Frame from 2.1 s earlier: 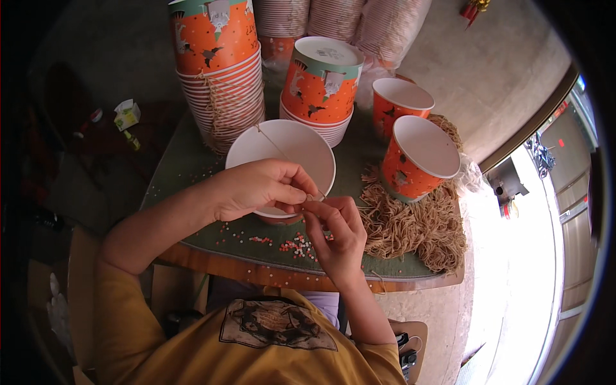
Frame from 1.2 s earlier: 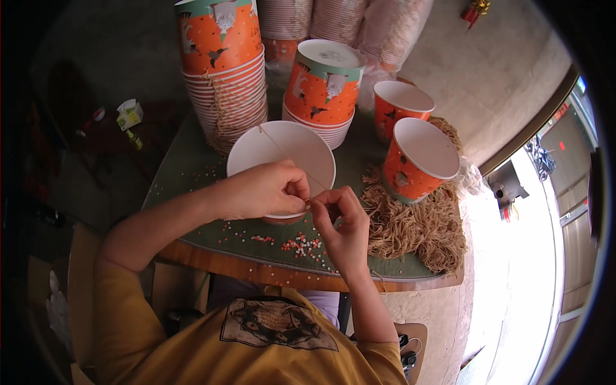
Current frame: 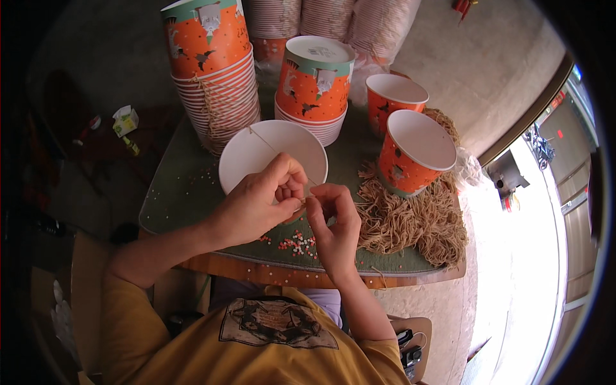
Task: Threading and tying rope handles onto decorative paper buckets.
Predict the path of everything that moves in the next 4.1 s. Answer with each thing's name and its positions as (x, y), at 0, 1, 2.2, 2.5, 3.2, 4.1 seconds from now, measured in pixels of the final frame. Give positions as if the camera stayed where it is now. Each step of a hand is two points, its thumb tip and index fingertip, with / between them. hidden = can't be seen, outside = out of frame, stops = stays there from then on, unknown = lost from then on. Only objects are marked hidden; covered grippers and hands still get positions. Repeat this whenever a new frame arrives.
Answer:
orange Halloween paper bucket: (272, 164) (271, 164) (292, 158) (283, 158) (193, 11) (203, 27)
piece of jute twine: (272, 147) (279, 154) (306, 211) (298, 188) hidden hidden
left hand: (298, 200)/(297, 183) (292, 191)/(304, 177) (268, 200)/(276, 205) (263, 201)/(271, 204) (160, 118)/(97, 9) (198, 10)/outside
right hand: (311, 202)/(315, 199) (305, 220)/(309, 223) (291, 253)/(288, 248) (288, 257)/(281, 252) outside/(325, 17) (303, 39)/(292, 39)

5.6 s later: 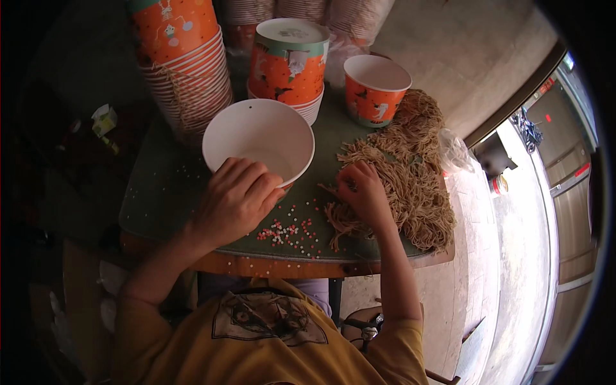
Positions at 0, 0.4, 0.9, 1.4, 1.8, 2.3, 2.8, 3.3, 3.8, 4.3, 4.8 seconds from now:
piece of jute twine: hidden hidden (300, 243) (278, 206) (277, 198) (275, 195) (279, 203) (281, 196) (282, 187) (282, 178) (282, 168)
left hand: (277, 193)/(274, 184) (259, 196)/(276, 179) (191, 253)/(187, 237) (243, 196)/(244, 185) (260, 200)/(264, 190) (258, 199)/(271, 180) (262, 209)/(274, 197) (262, 201)/(264, 185) (265, 197)/(270, 181) (274, 182)/(269, 182) (280, 187)/(284, 180)
right hand: (341, 184)/(343, 180) (311, 198)/(309, 190) (197, 239)/(197, 246) (276, 215)/(279, 216) (279, 206)/(285, 205) (279, 199)/(282, 200) (281, 210)/(282, 212) (283, 202)/(284, 203) (276, 196)/(283, 196) (279, 195)/(286, 194) (284, 175)/(281, 176)

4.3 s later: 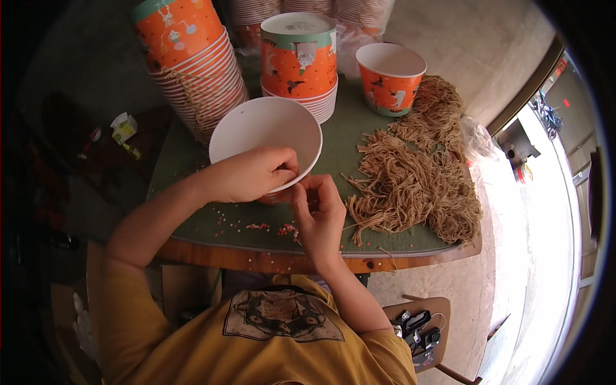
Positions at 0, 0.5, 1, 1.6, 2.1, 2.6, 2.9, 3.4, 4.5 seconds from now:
piece of jute twine: (299, 171) (298, 160) (301, 180) (306, 170) (316, 173) (321, 180) (313, 186) (308, 189) (312, 191)
left hand: (291, 176)/(287, 177) (296, 180)/(300, 173) (302, 165)/(306, 168) (305, 173)/(311, 180) (311, 172)/(315, 174) (315, 181)/(317, 180) (315, 178)/(318, 181) (307, 180)/(312, 179) (299, 190)/(307, 179)
right hand: (297, 189)/(305, 187) (300, 168)/(298, 169) (314, 193)/(318, 190) (328, 147)/(318, 146) (319, 186)/(328, 178) (318, 193)/(328, 192) (308, 200)/(315, 193) (311, 207)/(309, 187) (314, 199)/(321, 198)

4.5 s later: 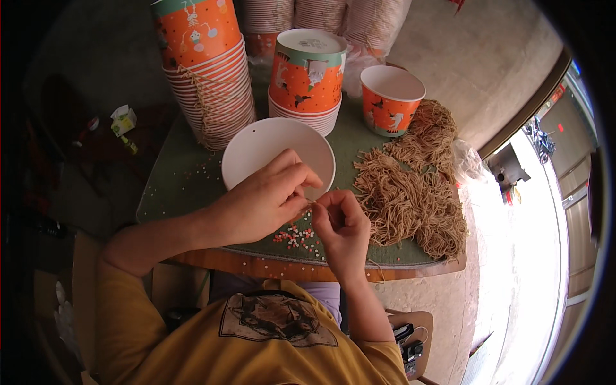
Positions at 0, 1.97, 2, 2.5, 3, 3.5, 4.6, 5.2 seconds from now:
left hand: (301, 199)/(309, 189) (296, 205)/(304, 191) (296, 205)/(305, 190) (300, 207)/(304, 202) (306, 199)/(301, 194) (297, 200)/(301, 193) (301, 197)/(303, 170) (298, 203)/(309, 178)

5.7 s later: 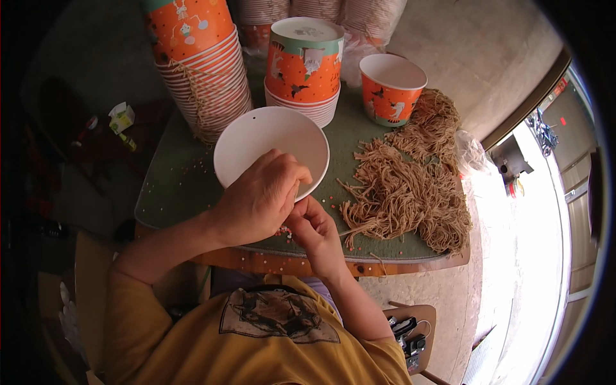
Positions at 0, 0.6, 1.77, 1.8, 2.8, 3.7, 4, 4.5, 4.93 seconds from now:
orange Halloween paper bucket: (271, 154) (273, 158) (266, 154) (262, 154) (269, 154) (247, 160) (247, 160) (238, 159) (231, 159)
piece of jute twine: (345, 234) (283, 214) (220, 245) (218, 245) (296, 154) (277, 156) (291, 158) (283, 165) (269, 164)
left hand: (290, 182)/(304, 173) (276, 226)/(281, 224) (298, 204)/(280, 152) (295, 201)/(271, 148) (212, 143)/(215, 146) (277, 236)/(278, 227) (273, 227)/(273, 216) (261, 189)/(274, 170) (250, 193)/(264, 174)
right hand: (293, 214)/(291, 219) (279, 237)/(274, 241) (224, 288)/(227, 282) (225, 289)/(226, 283) (394, 154)/(372, 161) (323, 213)/(328, 182) (286, 235)/(285, 218) (297, 193)/(306, 192) (269, 188)/(283, 183)

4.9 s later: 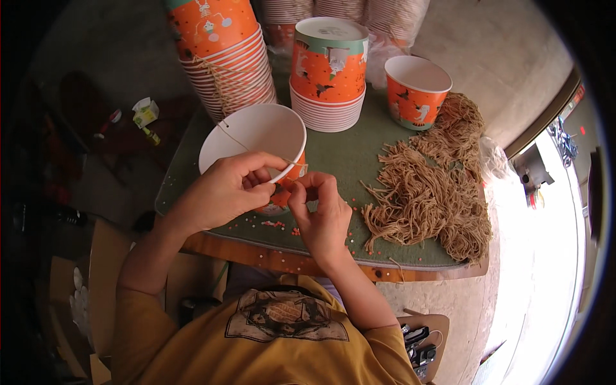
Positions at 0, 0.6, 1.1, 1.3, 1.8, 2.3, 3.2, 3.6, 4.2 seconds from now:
piece of jute twine: (292, 163) (297, 167) (297, 172) (295, 166) (299, 161) (299, 166) (302, 165) (311, 164) (303, 164)
left hand: (272, 191)/(287, 173) (280, 178)/(290, 172) (280, 166)/(277, 163) (289, 169)/(289, 163) (292, 169)/(295, 156) (276, 159)/(275, 151) (297, 166)/(299, 161) (305, 168)/(308, 162) (293, 192)/(309, 180)
right hand: (291, 187)/(305, 183) (290, 191)/(301, 187) (316, 177)/(321, 171) (298, 174)/(299, 172) (317, 165)/(312, 156) (320, 164)/(317, 158) (307, 181)/(310, 167) (321, 171)/(324, 157) (316, 195)/(313, 176)

